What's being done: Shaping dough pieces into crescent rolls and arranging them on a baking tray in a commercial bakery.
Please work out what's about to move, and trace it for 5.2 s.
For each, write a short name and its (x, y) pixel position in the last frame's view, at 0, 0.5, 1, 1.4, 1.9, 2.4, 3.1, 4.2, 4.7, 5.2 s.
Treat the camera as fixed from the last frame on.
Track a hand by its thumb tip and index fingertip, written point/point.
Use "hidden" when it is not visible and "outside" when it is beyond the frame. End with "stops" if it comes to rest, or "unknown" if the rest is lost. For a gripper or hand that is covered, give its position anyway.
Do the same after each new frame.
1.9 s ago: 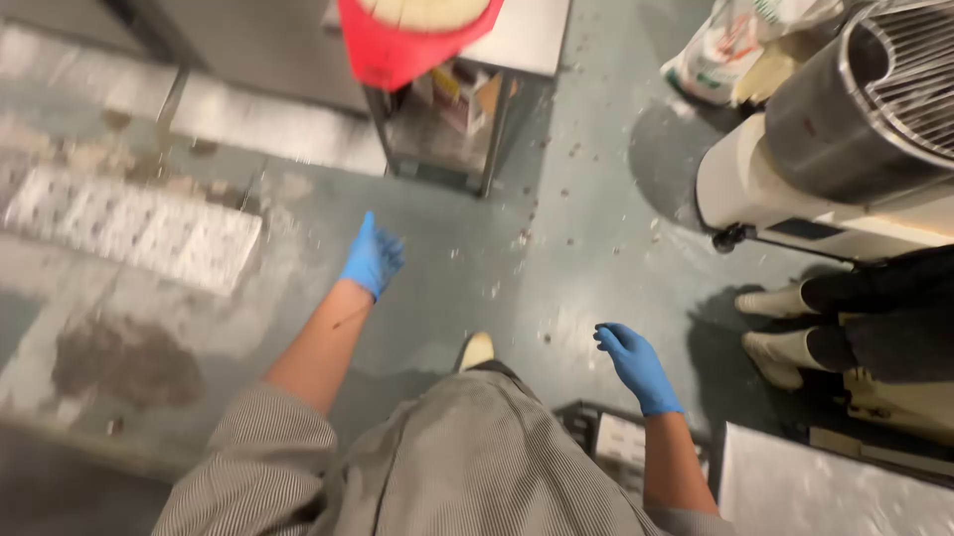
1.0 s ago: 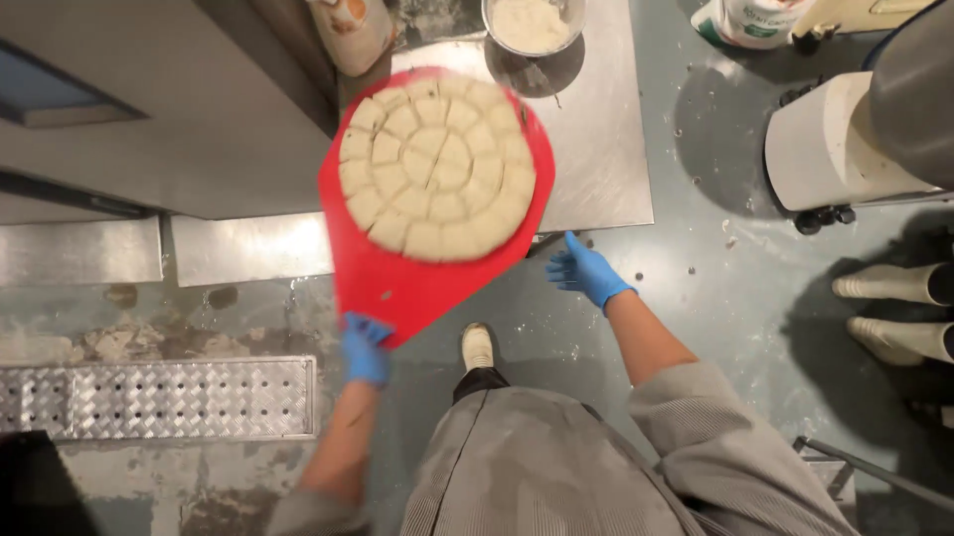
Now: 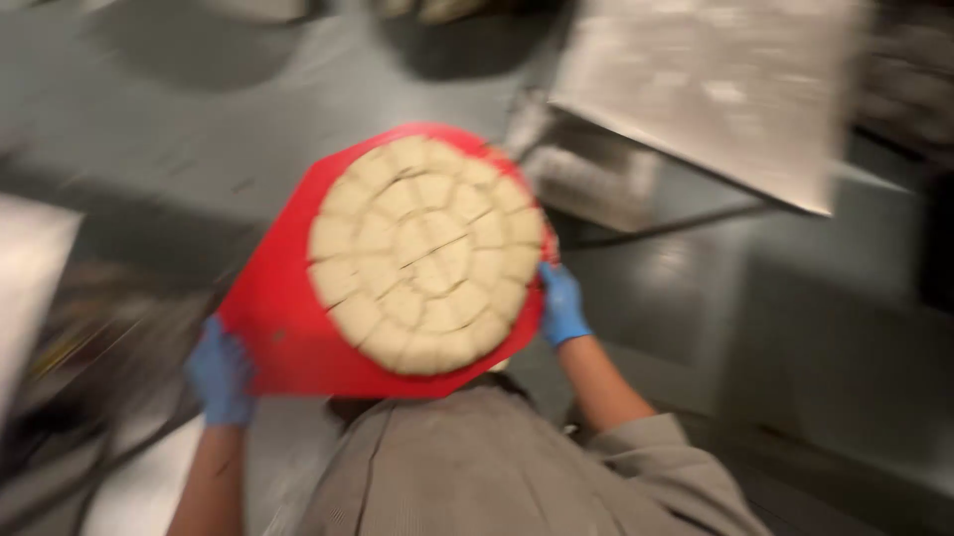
red plastic dough board: (400, 271) (400, 276) (433, 250) (445, 201) (405, 126) stops
round of divided dough: (426, 255) (431, 268) (459, 241) (464, 177) (422, 115) stops
dough piece 1: hidden hidden hidden hidden (527, 170) (527, 92) (562, 50) hidden hidden (767, 26)
left hand: (213, 317)/(217, 350) (248, 256)/(250, 279) (274, 255)/(283, 279) (300, 261)/(298, 288) (379, 230)/(384, 232) (564, 284)/(528, 242) (568, 216)/(561, 188) unknown
right hand: (545, 266)/(534, 260) (554, 295)/(547, 295) (676, 522)/outside outside (590, 243)/(593, 234) (523, 107)/(528, 77) (560, 34)/(550, 27) unknown

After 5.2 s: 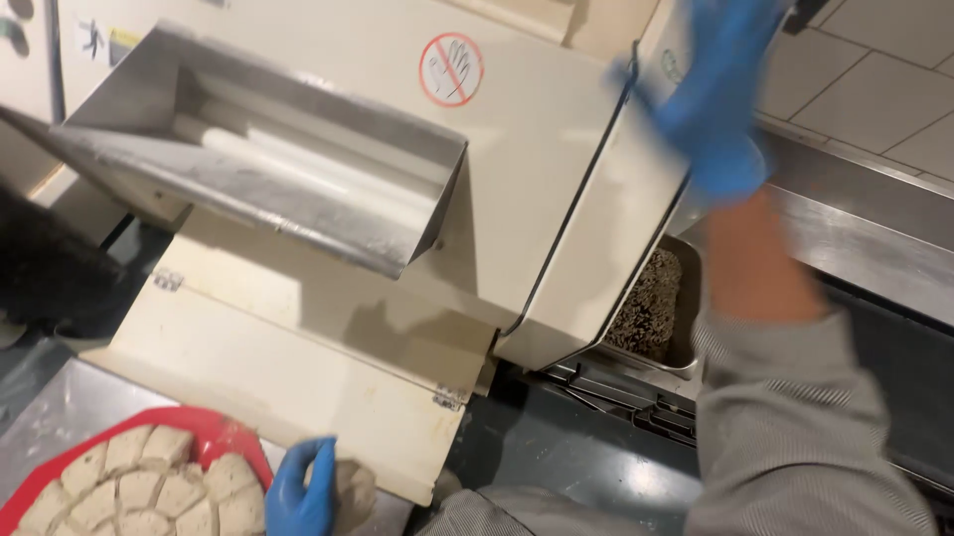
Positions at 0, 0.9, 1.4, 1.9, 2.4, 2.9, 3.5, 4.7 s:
dough piece 1: (350, 493) (280, 196) hidden hidden hidden hidden hidden hidden
dough piece 2: (230, 476) (230, 476) (230, 476) (230, 476) (219, 460) (223, 420) outside outside
left hand: (329, 458)/(323, 444) outside unknown

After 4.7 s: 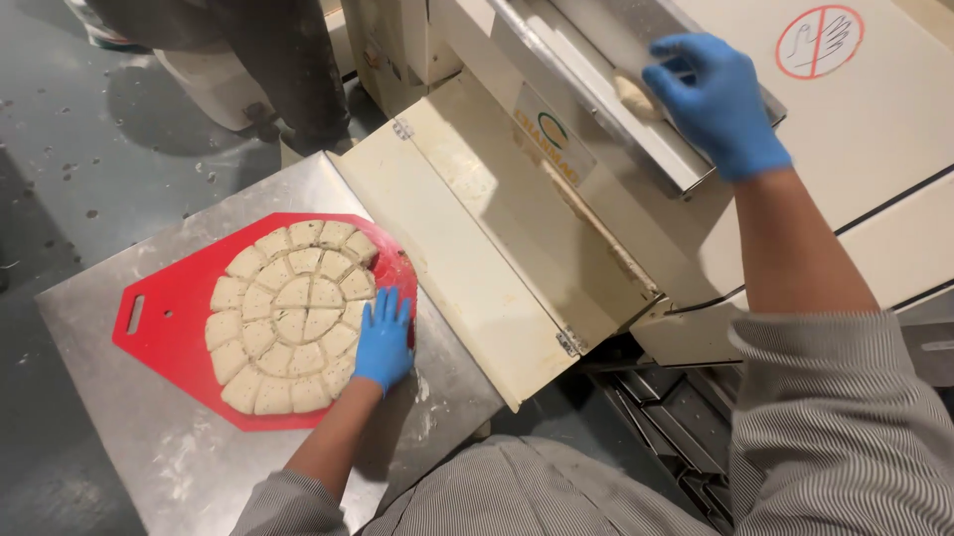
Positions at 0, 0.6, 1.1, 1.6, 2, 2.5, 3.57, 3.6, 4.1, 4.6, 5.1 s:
dough piece 3: hidden hidden (435, 356) (433, 368) (469, 357) (588, 283) (677, 112) (677, 112) hidden hidden hidden
dough piece 4: (359, 380) (359, 380) (359, 380) (359, 380) (359, 380) hidden (391, 420) (402, 419) (457, 355) (688, 78) hidden
left hand: (408, 342)/(402, 302) (407, 334)/(407, 331) (408, 371)/(426, 359) (405, 348)/(411, 345) (416, 330)/(415, 317) (379, 372)/(392, 333) (379, 442)/(396, 417) (391, 441)/(409, 413) (454, 365)/(447, 337) (397, 379)/(396, 344) (366, 387)/(367, 377)
right hand: (652, 79)/(662, 57) (595, 348)/(590, 335) (475, 336)/(450, 348) (434, 392)/(430, 358) (468, 352)/(459, 321) (600, 280)/(585, 254) (569, 226)/(554, 174) (538, 279)/(512, 222) (475, 369)/(461, 340) (690, 91)/(700, 65) (706, 187)/(704, 168)

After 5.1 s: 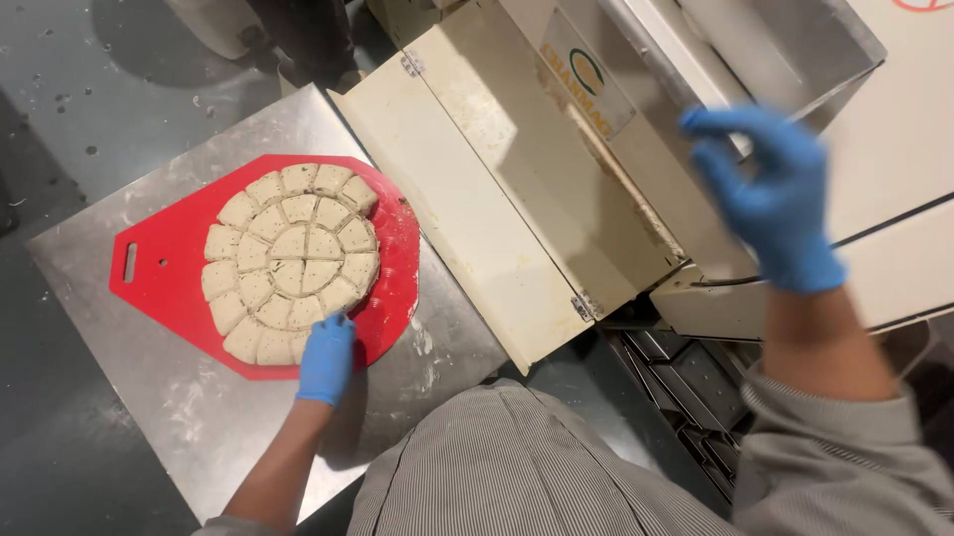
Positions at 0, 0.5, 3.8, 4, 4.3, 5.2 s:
dough piece 4: hidden hidden (423, 50) (422, 40) (416, 78) (416, 78)
dough piece 5: (314, 353) (310, 371) hidden hidden hidden (342, 149)
dough piece 6: (359, 270) (359, 270) hidden hidden hidden (342, 221)
left hand: (347, 339)/(349, 329) (322, 395)/(324, 373) (429, 44)/(410, 28) (427, 34)/(400, 29) (408, 72)/(377, 44) (302, 346)/(262, 320)
right hand: (696, 147)/(695, 125) (473, 350)/(462, 334) unknown

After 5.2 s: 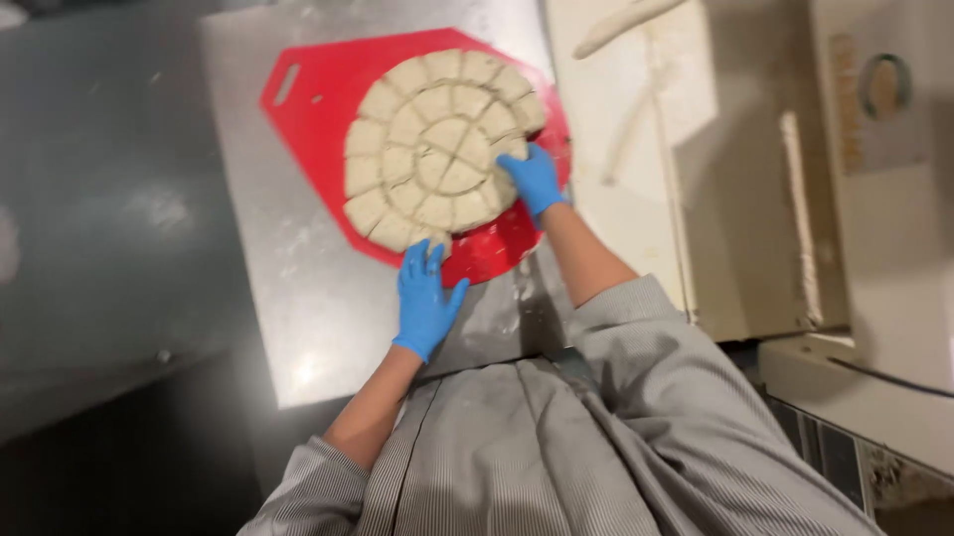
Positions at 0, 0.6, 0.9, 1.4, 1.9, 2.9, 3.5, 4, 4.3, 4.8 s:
red plastic dough board: (425, 149) (425, 149) (425, 149) (425, 149) (425, 149) (449, 204) (452, 219) stops
round of divided dough: (440, 149) (440, 149) (440, 149) (440, 149) (440, 149) (427, 189) (442, 200) stops
dough piece 5: (630, 131) (630, 131) (630, 131) (642, 89) (577, 221) stops
dough piece 6: (510, 153) (809, 161) outside hidden hidden hidden hidden (594, 216) stops
dough rope: hidden hidden hidden (672, 152) (629, 164) (499, 294) (521, 345) (511, 374) (471, 314) (500, 361)
left hand: (467, 282)/(439, 246) (484, 286)/(468, 249) (586, 229)/(586, 193) (597, 155)/(591, 156) (644, 115)/(641, 112) (447, 260)/(449, 232) (522, 373)/(510, 330) (476, 384)/(471, 359) (454, 338)/(445, 313) (499, 393)/(488, 356)
right hand: (501, 155)/(503, 148) (821, 181)/(867, 139) outside (930, 349)/(925, 328) (815, 338)/(797, 328) (522, 314)/(510, 286) (528, 361)/(535, 320) (545, 370)/(536, 343) (499, 325)/(491, 300) (515, 387)/(517, 340)

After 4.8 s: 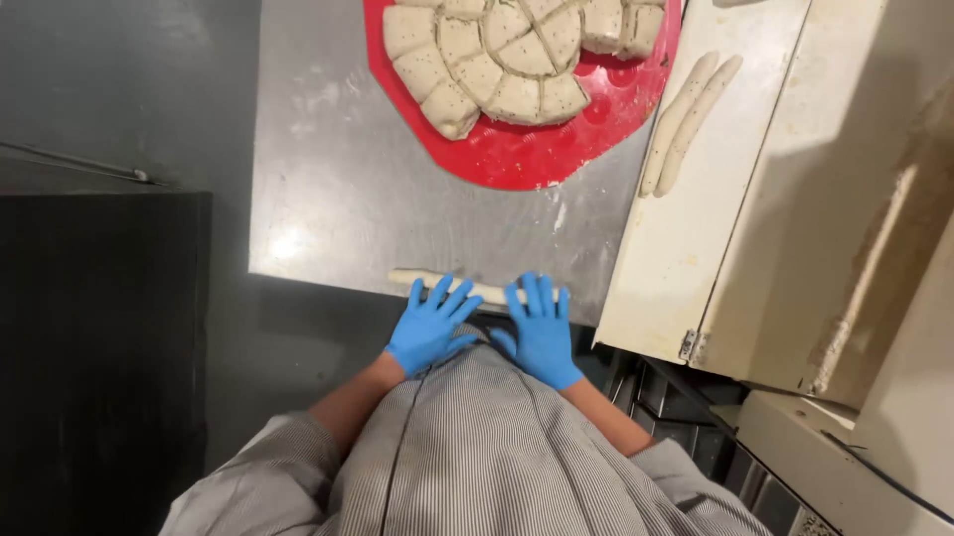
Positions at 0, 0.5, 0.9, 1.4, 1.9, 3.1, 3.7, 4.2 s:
dough rope: (484, 292) (485, 308) (489, 236) (486, 221) (473, 264) (499, 258) outside outside
left hand: (474, 322)/(477, 279) (455, 322)/(419, 268) (433, 212)/(382, 165) (407, 176)/(347, 136) (406, 241)/(359, 194) (489, 272)/(482, 256) outside outside
right hand: (493, 322)/(515, 273) (519, 330)/(557, 288) (548, 232)/(601, 196) (564, 212)/(621, 179) (544, 261)/(598, 216) (641, 438)/(668, 424) outside outside

